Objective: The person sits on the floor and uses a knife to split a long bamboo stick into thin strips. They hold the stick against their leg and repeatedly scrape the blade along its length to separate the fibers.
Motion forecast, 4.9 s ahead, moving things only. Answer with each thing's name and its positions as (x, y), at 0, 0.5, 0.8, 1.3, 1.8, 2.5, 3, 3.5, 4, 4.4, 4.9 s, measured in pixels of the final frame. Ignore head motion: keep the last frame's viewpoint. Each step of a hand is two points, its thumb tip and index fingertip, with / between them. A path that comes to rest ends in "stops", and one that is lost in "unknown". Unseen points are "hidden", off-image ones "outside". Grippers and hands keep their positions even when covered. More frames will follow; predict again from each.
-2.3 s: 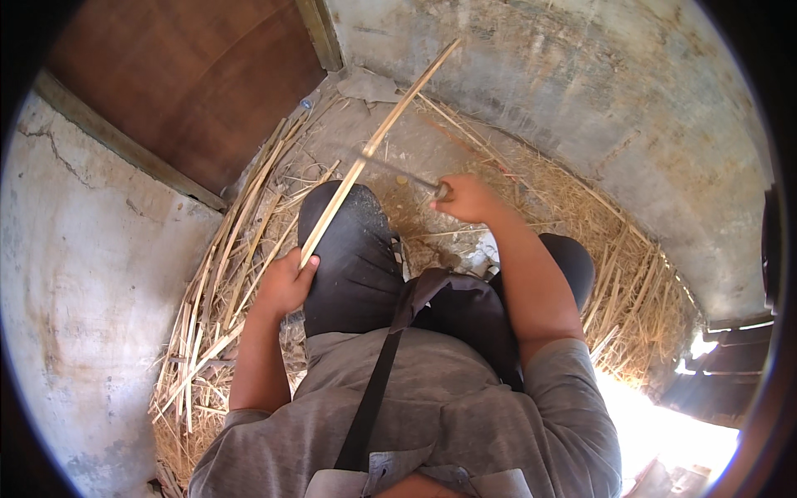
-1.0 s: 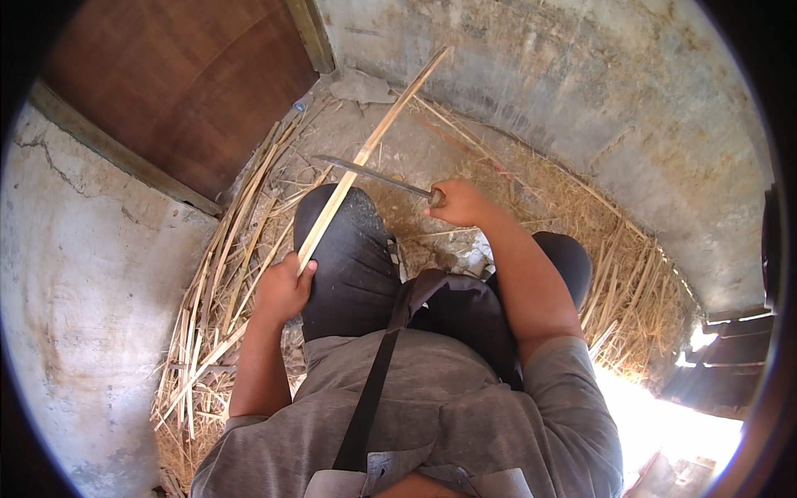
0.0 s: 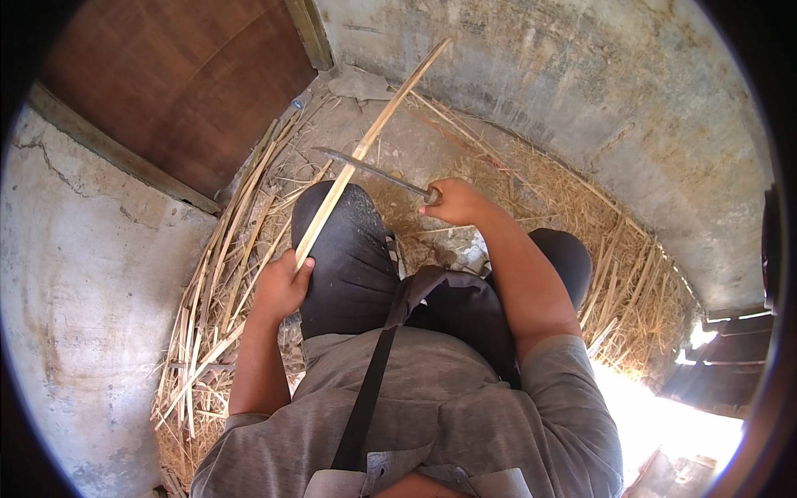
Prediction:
long bamboo strip: (335, 193) (333, 192) (335, 191) (341, 194) (350, 208) (350, 210) (339, 205) (356, 206) (352, 207) (359, 224) (358, 210)
long-bladed knife: (390, 178) (388, 177) (416, 164) (410, 156) (421, 163) (441, 154) (409, 151) (449, 151) (407, 170) (373, 210) (409, 168)
left hand: (312, 261)/(298, 265) (310, 260)/(301, 262) (312, 259)/(302, 261) (312, 257)/(302, 263) (311, 273)/(300, 279) (307, 274)/(297, 282) (298, 274)/(286, 282) (313, 273)/(297, 282) (310, 279)/(299, 286) (315, 281)/(302, 281) (317, 270)/(302, 280)
right hand: (422, 213)/(432, 198) (418, 214)/(430, 198) (434, 197)/(446, 185) (433, 200)/(442, 185) (440, 199)/(447, 187) (446, 192)/(461, 188) (433, 190)/(442, 176) (448, 182)/(458, 170) (429, 201)/(437, 188) (416, 227)/(421, 210) (431, 195)/(437, 182)

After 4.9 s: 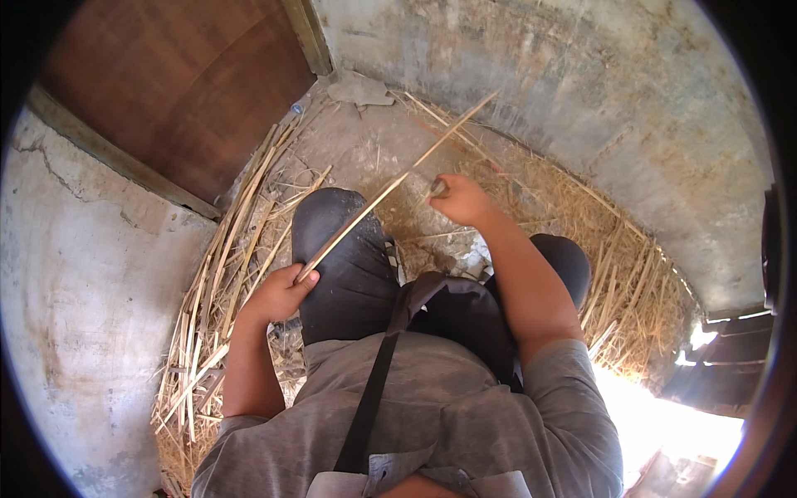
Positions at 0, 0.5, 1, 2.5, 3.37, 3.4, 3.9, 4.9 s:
long-bladed knife: (408, 174) (441, 162) (437, 167) (404, 184) (390, 197) (403, 187) (388, 187) (415, 167)
right hand: (430, 202)/(437, 188) (443, 195)/(456, 184) (439, 200)/(450, 193) (429, 215)/(438, 199) (421, 225)/(427, 206) (425, 219)/(433, 202) (423, 224)/(430, 206) (431, 208)/(443, 192)

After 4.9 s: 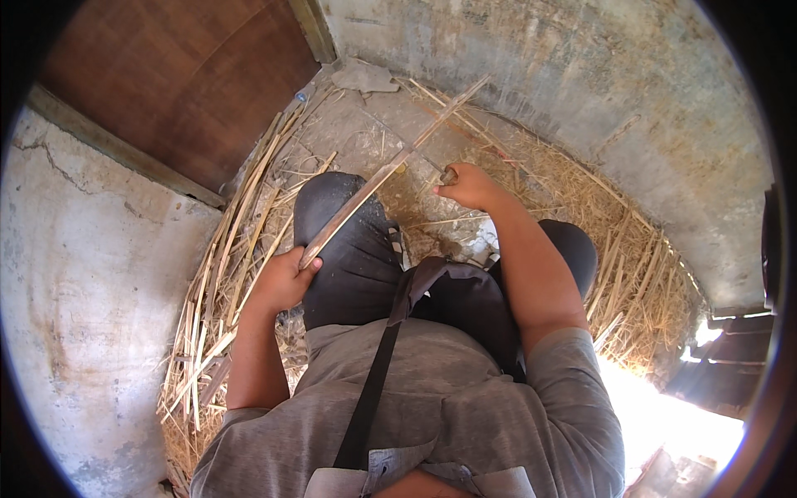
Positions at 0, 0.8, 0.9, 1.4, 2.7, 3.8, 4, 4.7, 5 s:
long-bladed knife: (417, 152) (395, 171) (395, 169) (395, 169) (443, 151) (434, 153) (416, 165) (410, 171) (406, 170)
right hand: (434, 192)/(446, 177) (426, 208)/(434, 191) (425, 208)/(434, 190) (425, 207)/(435, 192) (446, 184)/(459, 174) (439, 188)/(454, 175) (434, 198)/(446, 181) (432, 203)/(444, 185) (427, 204)/(437, 185)

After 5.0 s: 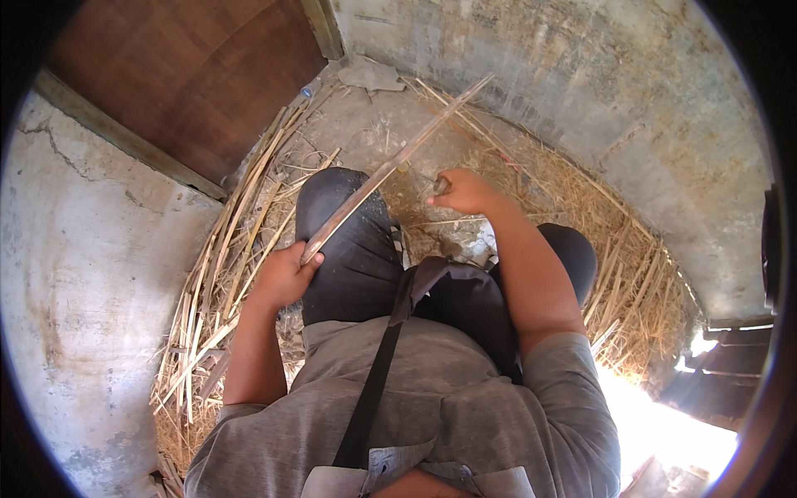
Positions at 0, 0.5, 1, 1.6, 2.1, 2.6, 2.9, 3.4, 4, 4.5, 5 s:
long-bladed knife: (411, 169) (398, 180) (421, 151) (421, 152) (421, 153) (417, 152) (416, 151) (415, 150) (415, 167) (447, 155) (450, 156)
right hand: (431, 203)/(441, 185) (426, 212)/(435, 194) (437, 195)/(450, 179) (437, 193)/(452, 179) (435, 198)/(449, 181) (435, 198)/(447, 180) (435, 197)/(446, 179) (435, 196)/(447, 175) (442, 200)/(450, 182) (450, 190)/(465, 179) (447, 191)/(459, 180)

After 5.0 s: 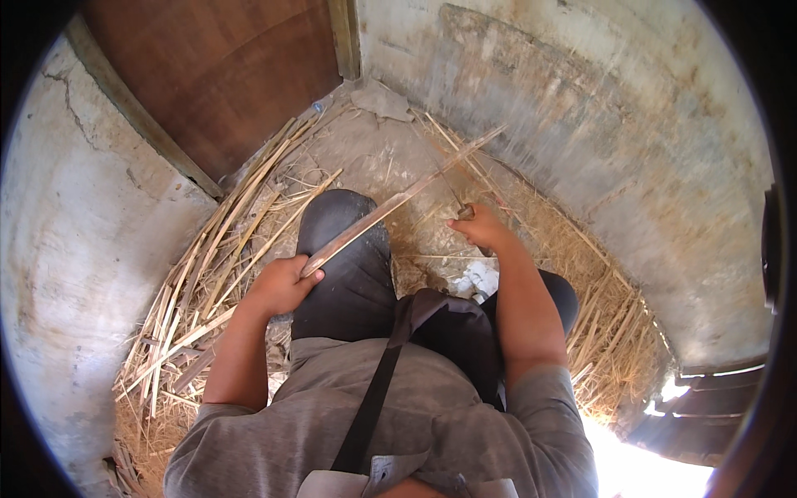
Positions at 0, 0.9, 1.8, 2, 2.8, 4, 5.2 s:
long-bladed knife: (453, 194) (414, 206) (407, 201) (424, 196) (424, 195) (417, 191) (391, 210)
right hand: (446, 227)/(458, 217) (432, 243)/(442, 224) (426, 244)/(435, 224) (435, 235)/(448, 216) (435, 234)/(448, 215) (430, 237)/(441, 221) (432, 244)/(438, 224)

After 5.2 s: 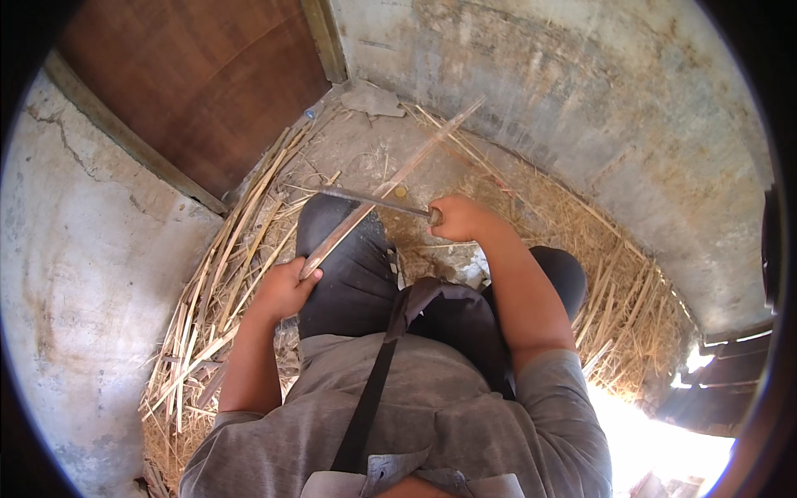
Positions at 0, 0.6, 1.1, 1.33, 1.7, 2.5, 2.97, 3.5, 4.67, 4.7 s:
long-bladed knife: (386, 204) (379, 217) (423, 186) (387, 207) (422, 184) (399, 192) (395, 195) (397, 197) (378, 218) (380, 216)
right hand: (430, 233)/(435, 213) (422, 243)/(426, 225) (440, 221)/(451, 203) (421, 243)/(427, 222) (434, 220)/(447, 202) (426, 232)/(434, 212) (426, 234)/(432, 215) (426, 234)/(432, 214) (418, 246)/(420, 222) (420, 241)/(424, 219)

